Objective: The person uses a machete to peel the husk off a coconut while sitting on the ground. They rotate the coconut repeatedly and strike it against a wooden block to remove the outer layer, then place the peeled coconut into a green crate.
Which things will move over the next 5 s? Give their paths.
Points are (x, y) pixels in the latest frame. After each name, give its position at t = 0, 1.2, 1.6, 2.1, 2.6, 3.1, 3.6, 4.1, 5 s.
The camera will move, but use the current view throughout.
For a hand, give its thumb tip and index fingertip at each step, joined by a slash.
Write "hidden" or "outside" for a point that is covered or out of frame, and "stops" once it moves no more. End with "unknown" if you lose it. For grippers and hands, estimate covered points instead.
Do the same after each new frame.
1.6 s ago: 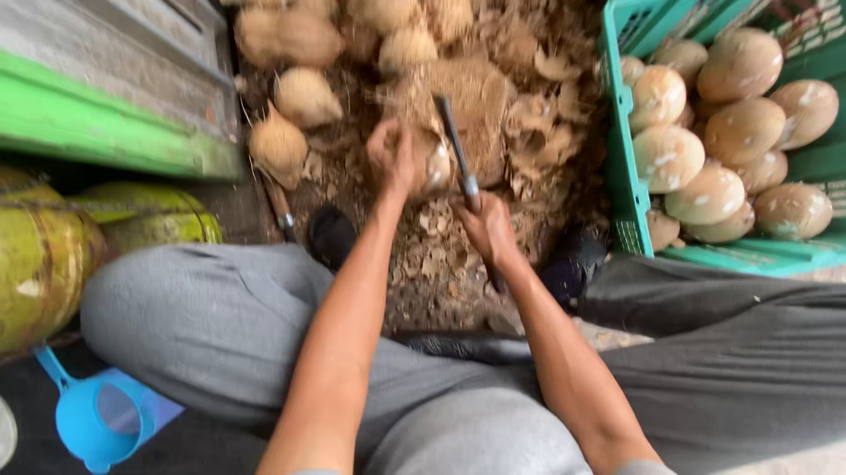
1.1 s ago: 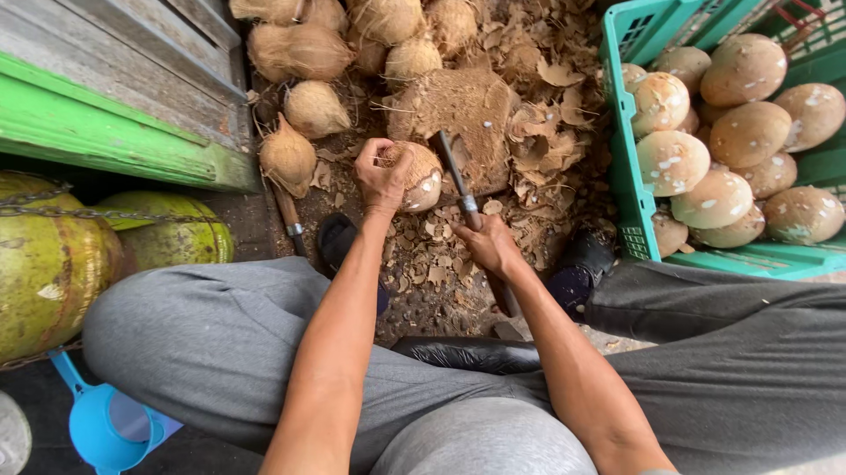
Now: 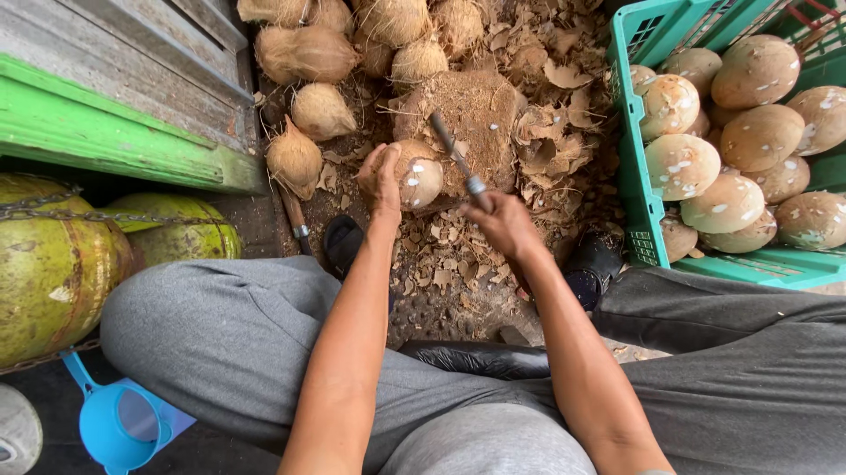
partly shelled coconut: (411, 175) (423, 168) (422, 168) (424, 177) (427, 167) (428, 166) (431, 160) (421, 176) (426, 170)
machete with wooden handle: (476, 189) (492, 182) (490, 187) (487, 187) (483, 198) (485, 192) (509, 174) (496, 192) (485, 194)
left hand: (393, 147)/(381, 144) (407, 127)/(410, 136) (410, 127)/(415, 137) (422, 128)/(406, 136) (419, 132)/(413, 144) (423, 119)/(412, 132) (426, 132)/(422, 145) (408, 128)/(410, 144) (418, 123)/(419, 143)
right hand: (466, 210)/(478, 224) (471, 200)/(477, 222) (470, 201)/(481, 228) (472, 200)/(486, 212) (466, 212)/(483, 229) (467, 206)/(479, 230) (482, 195)/(492, 225) (477, 202)/(490, 225) (464, 202)/(477, 225)

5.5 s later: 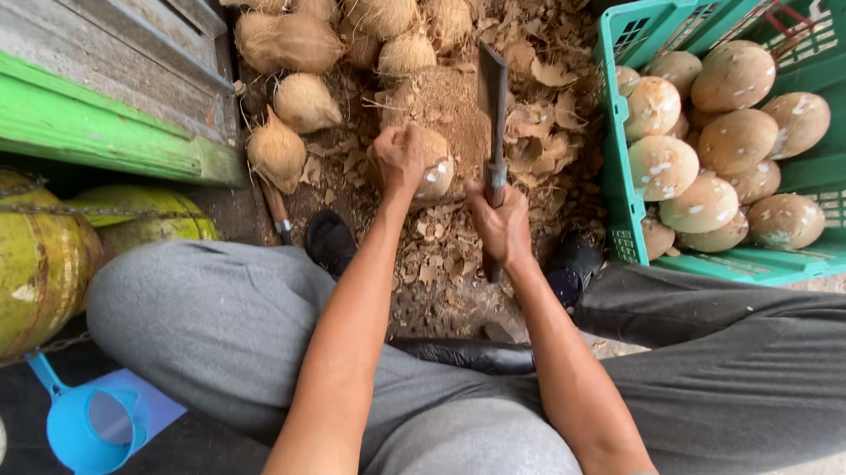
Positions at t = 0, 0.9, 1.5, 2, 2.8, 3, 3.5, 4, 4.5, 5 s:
partly shelled coconut: (422, 164) (418, 172) (422, 174) (423, 165) (430, 160) (422, 166) (414, 160) (411, 160) (414, 161) (414, 146)
machete with wooden handle: (496, 173) (474, 211) (514, 185) (496, 194) (486, 195) (487, 186) (476, 194) (470, 197) (471, 192) (484, 158)
left hand: (411, 132)/(409, 148) (411, 146)/(399, 147) (414, 136)/(418, 154) (415, 127)/(417, 148) (424, 126)/(424, 143) (441, 143)/(420, 149) (406, 122)/(392, 133) (404, 124)/(406, 136) (403, 113)/(409, 135) (407, 123)/(409, 141)
right hand: (470, 194)/(480, 220) (457, 226)/(465, 239) (489, 203)/(496, 221) (471, 201)/(474, 216) (466, 209)/(474, 231) (471, 211)/(478, 224) (459, 213)/(477, 231) (452, 207)/(470, 232) (455, 200)/(462, 224) (458, 194)/(466, 219)

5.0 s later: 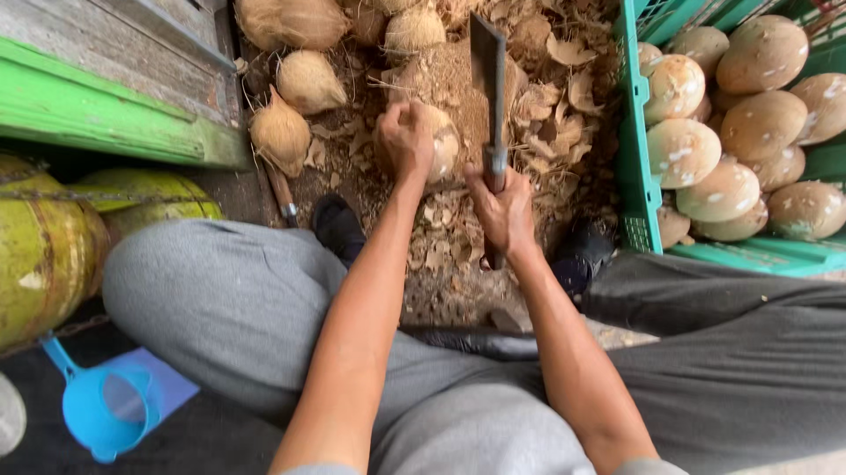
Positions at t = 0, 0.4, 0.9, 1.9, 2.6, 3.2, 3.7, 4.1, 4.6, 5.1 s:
partly shelled coconut: (423, 144) (428, 159) (421, 163) (423, 173) (425, 169) (419, 167) (430, 149) (433, 144) stops
machete with wooden handle: (494, 157) (499, 185) (501, 186) (487, 200) (485, 191) (485, 200) (515, 167) (533, 157) (508, 177) (489, 177)
left hand: (416, 121)/(418, 139) (419, 128)/(418, 142) (421, 127)/(406, 132) (419, 144)/(403, 149) (430, 154)/(403, 147) (421, 140)/(399, 139) (420, 105)/(419, 126) (422, 104)/(421, 127) (428, 103)/(425, 127) (428, 96)/(426, 119)
right hand: (468, 193)/(476, 218) (477, 196)/(482, 221) (480, 198)/(489, 219) (472, 217)/(483, 230) (476, 210)/(478, 224) (475, 224)/(482, 236) (488, 181)/(506, 209) (493, 175)/(501, 206) (479, 183)/(485, 206) (466, 183)/(482, 209)

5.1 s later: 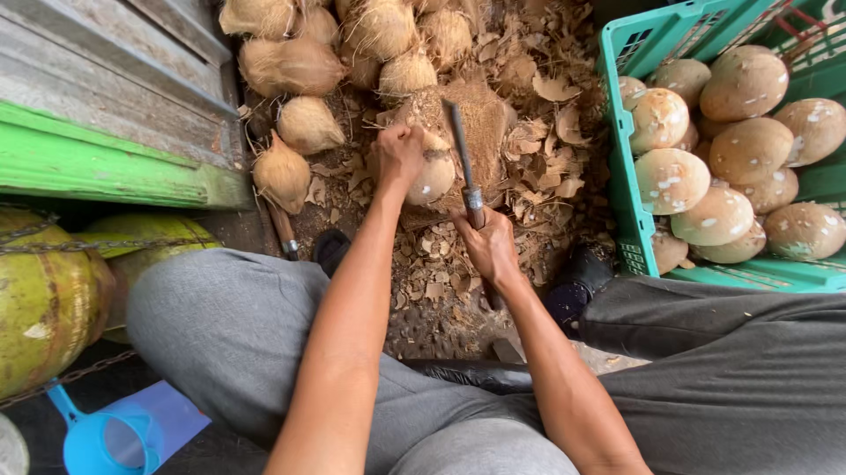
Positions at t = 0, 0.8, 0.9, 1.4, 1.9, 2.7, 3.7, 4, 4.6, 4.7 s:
partly shelled coconut: (420, 168) (412, 173) (415, 172) (409, 178) (417, 187) (404, 189) (409, 179) (403, 185) (382, 189) (380, 186)
machete with wooden handle: (472, 199) (470, 204) (470, 204) (464, 214) (464, 212) (456, 219) (489, 189) (464, 217) (479, 201) (470, 207)
left hand: (411, 123)/(410, 144) (404, 139)/(405, 156) (404, 135)/(407, 145) (409, 143)/(404, 153) (412, 162)/(396, 148) (397, 153)/(394, 163) (405, 157)/(392, 159) (404, 154)/(390, 156) (378, 165)/(350, 162) (375, 162)/(351, 168)
right hand: (450, 206)/(467, 231) (450, 215)/(466, 237) (450, 214)/(463, 236) (451, 233)/(459, 249) (449, 227)/(463, 249) (444, 230)/(463, 251) (460, 206)/(469, 233) (452, 235)/(456, 248) (470, 222)/(475, 234) (458, 231)/(468, 243)

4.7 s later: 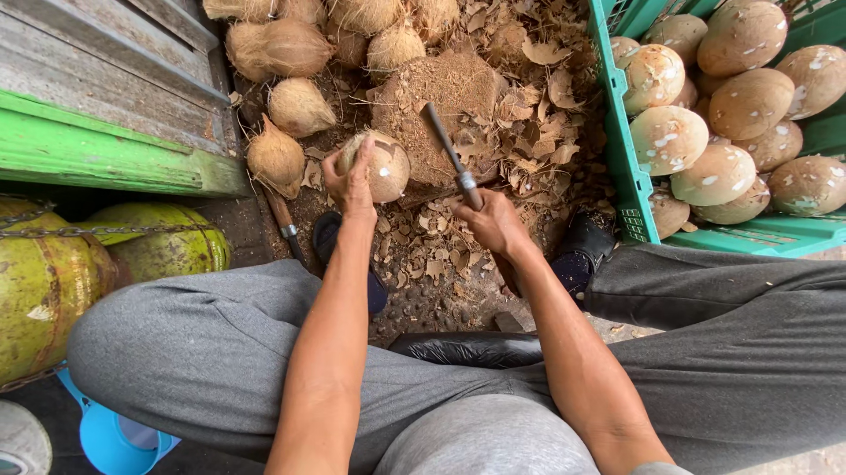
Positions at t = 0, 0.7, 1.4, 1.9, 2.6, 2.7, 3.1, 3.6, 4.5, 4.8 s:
partly shelled coconut: (374, 166) (399, 156) (402, 161) (398, 168) (382, 170) (387, 168) (395, 167) (395, 174) (403, 156) (401, 159)
machete with wooden handle: (467, 183) (460, 184) (480, 174) (460, 202) (472, 178) (483, 168) (478, 171) (468, 190) (476, 177) (466, 172)
left hand: (368, 141)/(345, 149) (388, 115)/(387, 124) (393, 124)/(397, 141) (400, 123)/(403, 129) (368, 127)/(372, 146) (364, 128)/(376, 149) (382, 135)/(387, 151) (381, 125)/(384, 144) (395, 127)/(383, 125) (395, 131)/(386, 127)
right hand: (456, 208)/(466, 220) (441, 203)/(457, 221) (451, 186)/(464, 216) (449, 219)/(457, 233) (456, 200)/(473, 221) (459, 187)/(474, 214) (451, 192)/(463, 220) (446, 191)/(459, 219) (449, 182)/(465, 207) (448, 192)/(465, 213)

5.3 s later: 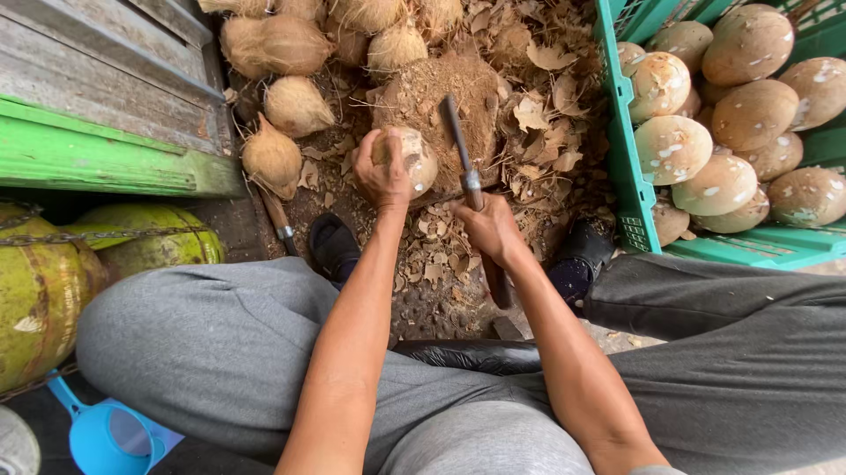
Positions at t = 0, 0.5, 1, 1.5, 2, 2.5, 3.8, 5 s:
machete with wooden handle: (471, 183) (468, 193) (465, 197) (473, 195) (475, 179) (467, 185) (473, 201) (478, 194)
left hand: (394, 133)/(382, 131) (393, 137)/(384, 137) (395, 136)/(384, 137) (387, 128)/(395, 143) (401, 114)/(408, 132) (399, 117)/(407, 134) (386, 124)/(397, 143) (391, 119)/(399, 142)
right hand: (455, 204)/(464, 221) (454, 220)/(464, 233) (452, 221)/(458, 234) (460, 210)/(477, 220) (457, 193)/(459, 214) (447, 200)/(465, 224) (458, 206)/(469, 228) (459, 199)/(468, 222)

